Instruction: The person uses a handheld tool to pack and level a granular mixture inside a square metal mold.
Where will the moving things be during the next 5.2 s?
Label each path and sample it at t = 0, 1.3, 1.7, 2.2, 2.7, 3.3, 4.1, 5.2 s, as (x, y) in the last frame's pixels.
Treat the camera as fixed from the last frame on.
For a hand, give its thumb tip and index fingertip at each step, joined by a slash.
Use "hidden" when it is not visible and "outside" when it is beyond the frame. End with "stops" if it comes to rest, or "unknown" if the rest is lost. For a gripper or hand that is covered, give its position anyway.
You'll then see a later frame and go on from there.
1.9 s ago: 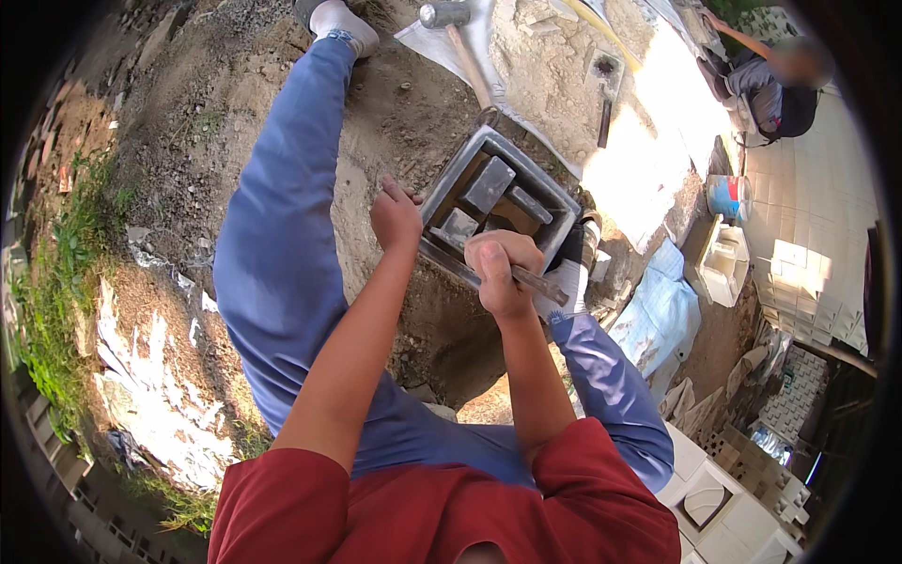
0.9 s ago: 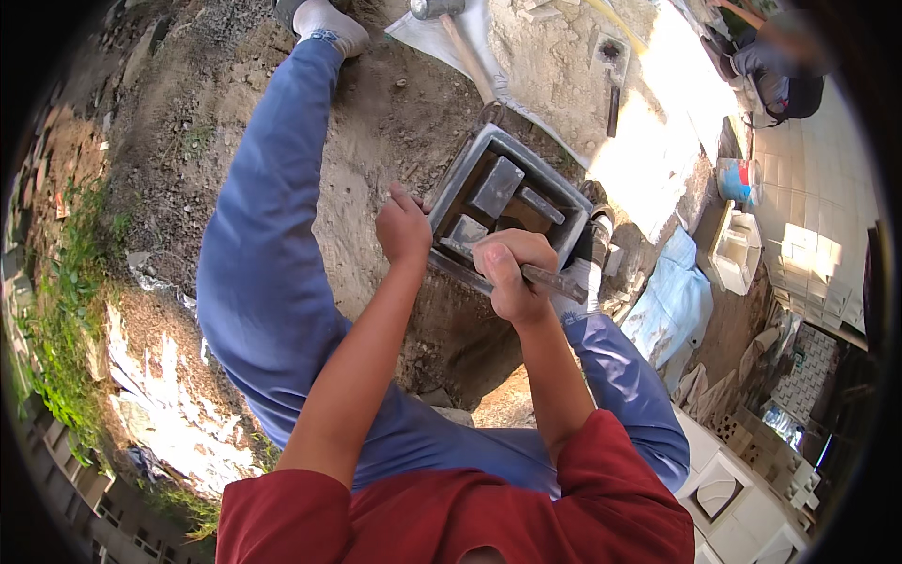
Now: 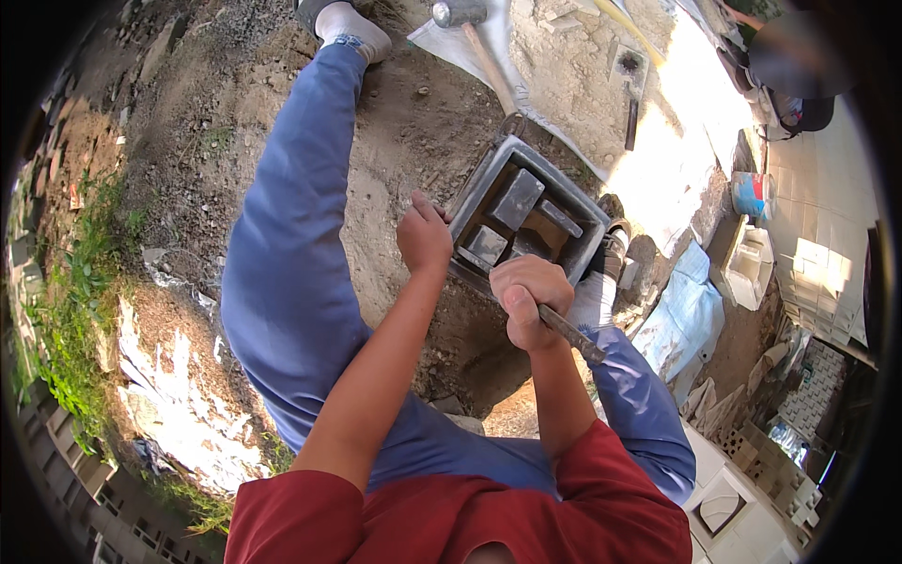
metal tamping tool with flat head: (543, 312) (543, 297) (514, 292) (522, 300) (528, 321) (530, 298) (533, 302) (527, 298)
left hand: (416, 186)/(440, 214) (415, 185)/(440, 212) (394, 192)/(437, 204) stops
right hand: (492, 270)/(502, 287) (500, 260)/(507, 281) (487, 267)/(496, 287) (497, 282)/(504, 301) (489, 291)/(498, 308) (504, 273)/(506, 289) (500, 270)/(501, 285) (496, 273)/(503, 292)

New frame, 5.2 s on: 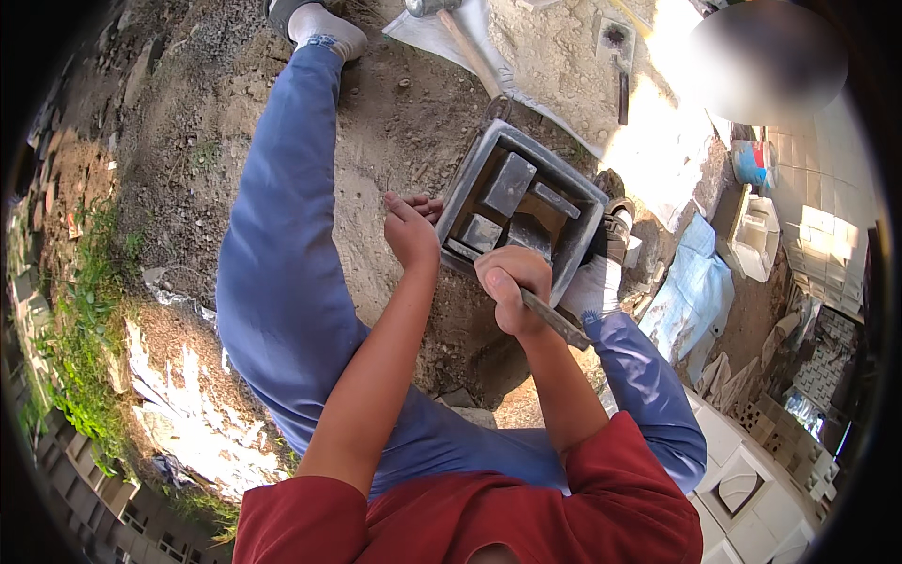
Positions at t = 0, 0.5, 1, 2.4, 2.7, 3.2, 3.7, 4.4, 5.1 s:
metal tamping tool with flat head: (523, 295) (528, 308) (542, 302) (535, 305) (541, 311) (527, 295) (527, 282) (538, 309) (560, 262)
right hand: (488, 272)/(498, 290) (480, 270)/(487, 286) (493, 266)/(501, 285) (491, 278)/(496, 290) (493, 280)/(501, 295) (484, 268)/(492, 283) (499, 272)/(512, 289) (499, 277)/(510, 292) (559, 228)/(542, 263)

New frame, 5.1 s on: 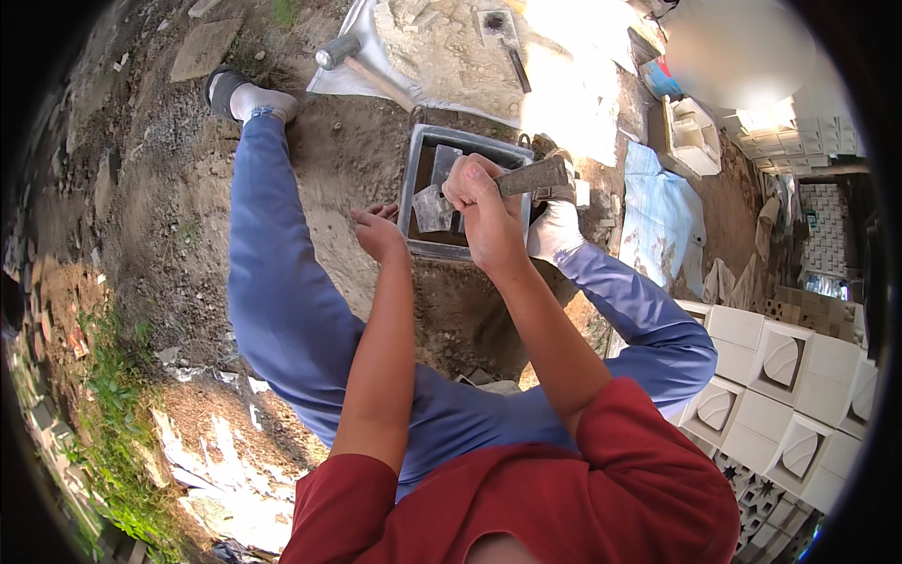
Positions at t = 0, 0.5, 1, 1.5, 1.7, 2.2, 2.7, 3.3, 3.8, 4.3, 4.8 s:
metal tamping tool with flat head: (486, 189) (457, 201) (459, 183) (444, 191) (423, 205) (454, 175) (449, 186) (446, 202) (448, 188) (451, 200) (462, 197)
left hand: (351, 209)/(383, 206) (349, 209)/(383, 206) (352, 209)/(386, 205) (352, 209)/(385, 205) (354, 207)/(384, 212) (349, 211)/(383, 207) (350, 212)/(382, 210) (349, 212)/(380, 210) (353, 210)/(380, 211) (376, 201)/(388, 210) (369, 195)/(390, 210)
right hand: (472, 163)/(475, 197) (419, 180)/(430, 219) (465, 193)/(454, 210) (413, 172)/(418, 207) (394, 195)/(414, 217) (404, 167)/(429, 200) (410, 177)/(434, 206) (409, 187)/(408, 209) (411, 181)/(423, 210) (412, 185)/(419, 208) (414, 186)/(427, 211)

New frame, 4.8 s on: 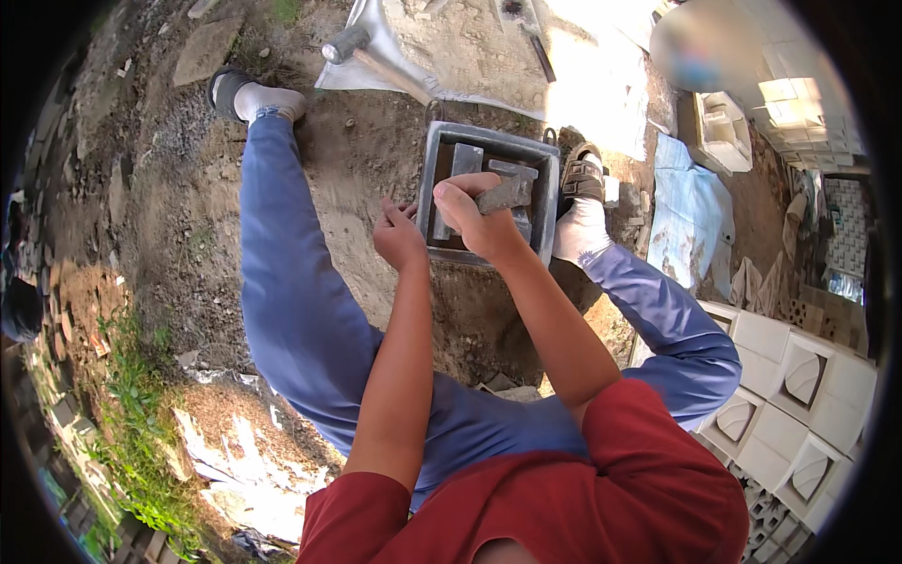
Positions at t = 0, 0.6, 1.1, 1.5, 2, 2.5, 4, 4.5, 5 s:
metal tamping tool with flat head: (482, 203) (476, 194) (465, 189) (480, 195) (468, 180) (457, 180) (541, 136) (730, 321) (681, 307)
left hand: (385, 195)/(408, 208) (384, 196)/(407, 206) (385, 196)/(408, 208) (384, 196)/(409, 207) (385, 195)/(409, 205) (388, 195)/(412, 207) (431, 213)/(414, 195) (463, 212)/(426, 183) (465, 225)/(434, 217)
right hand: (429, 192)/(444, 217) (425, 182)/(431, 209) (418, 200)/(434, 218) (425, 187)/(441, 214) (424, 185)/(431, 206) (419, 174)/(436, 196) (508, 101)/(528, 156) (769, 290)/(730, 313) (704, 270)/(674, 303)

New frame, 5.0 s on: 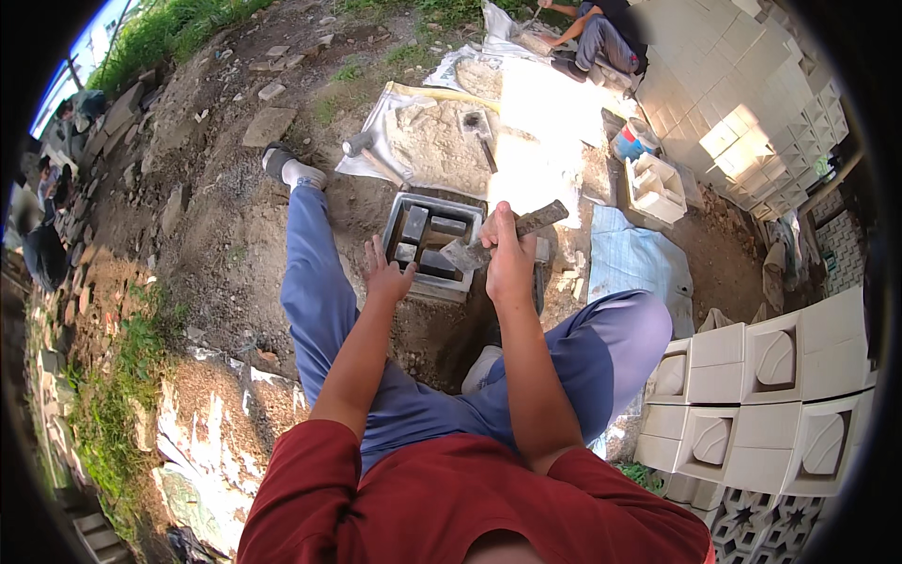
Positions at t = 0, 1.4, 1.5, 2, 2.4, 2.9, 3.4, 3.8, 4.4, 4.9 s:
metal tamping tool with flat head: (505, 234) (407, 230) (408, 229) (418, 237) (425, 243) (422, 238) (437, 245) (444, 252) (445, 261) (427, 270)
left hand: (413, 264)/(395, 263) (340, 246)/(377, 241) (340, 248)/(378, 242) (346, 253)/(379, 248) (346, 250)/(378, 246) (349, 246)/(377, 246) (365, 243)/(377, 246) (374, 242)/(378, 249) (386, 233)/(383, 257) (376, 239)/(378, 265)
right hand: (506, 201)/(499, 233) (388, 222)/(395, 241) (387, 222)/(396, 241) (397, 232)/(409, 250) (403, 236)/(416, 254) (401, 236)/(407, 252) (411, 238)/(416, 254) (423, 246)/(435, 261) (420, 251)/(436, 267) (402, 259)/(417, 271)

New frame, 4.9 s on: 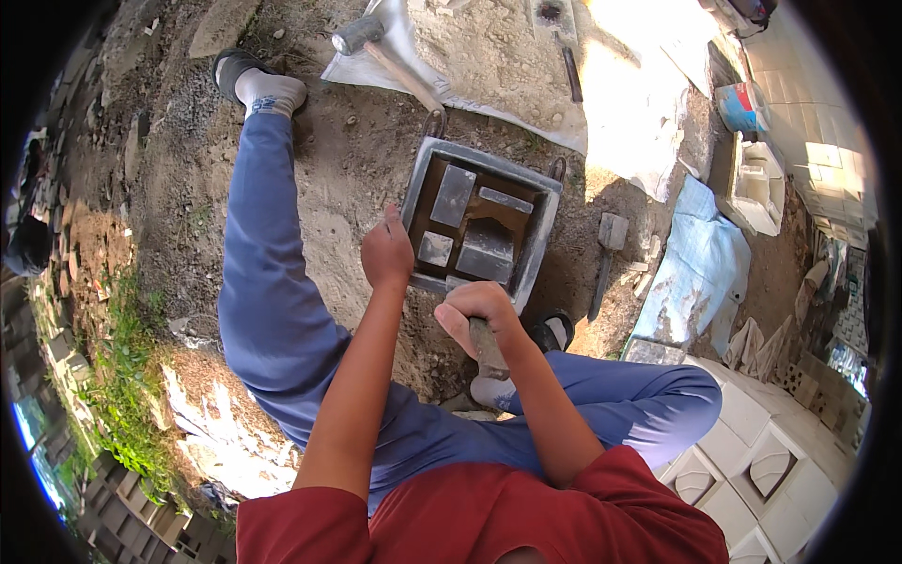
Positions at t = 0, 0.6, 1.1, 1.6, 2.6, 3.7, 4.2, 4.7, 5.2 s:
metal tamping tool with flat head: (478, 327) (436, 311) (454, 316) (495, 306) (481, 307) (720, 529) (691, 299) (577, 145) (588, 88)
left hand: (394, 204)/(398, 230) (380, 206)/(386, 227) (385, 209)/(391, 231) (395, 204)/(400, 217) (392, 197)/(399, 197) (457, 259)/(436, 230) (457, 252)/(443, 214) (419, 207)/(413, 197) (444, 218)/(403, 203)
right hand: (439, 305)/(462, 318) (414, 304)/(433, 319) (422, 315)/(443, 320) (471, 308)/(490, 317) (478, 285)/(499, 321) (788, 537)/(761, 516) (759, 175)/(752, 261) (597, 73)/(625, 145) (546, 74)/(571, 112)

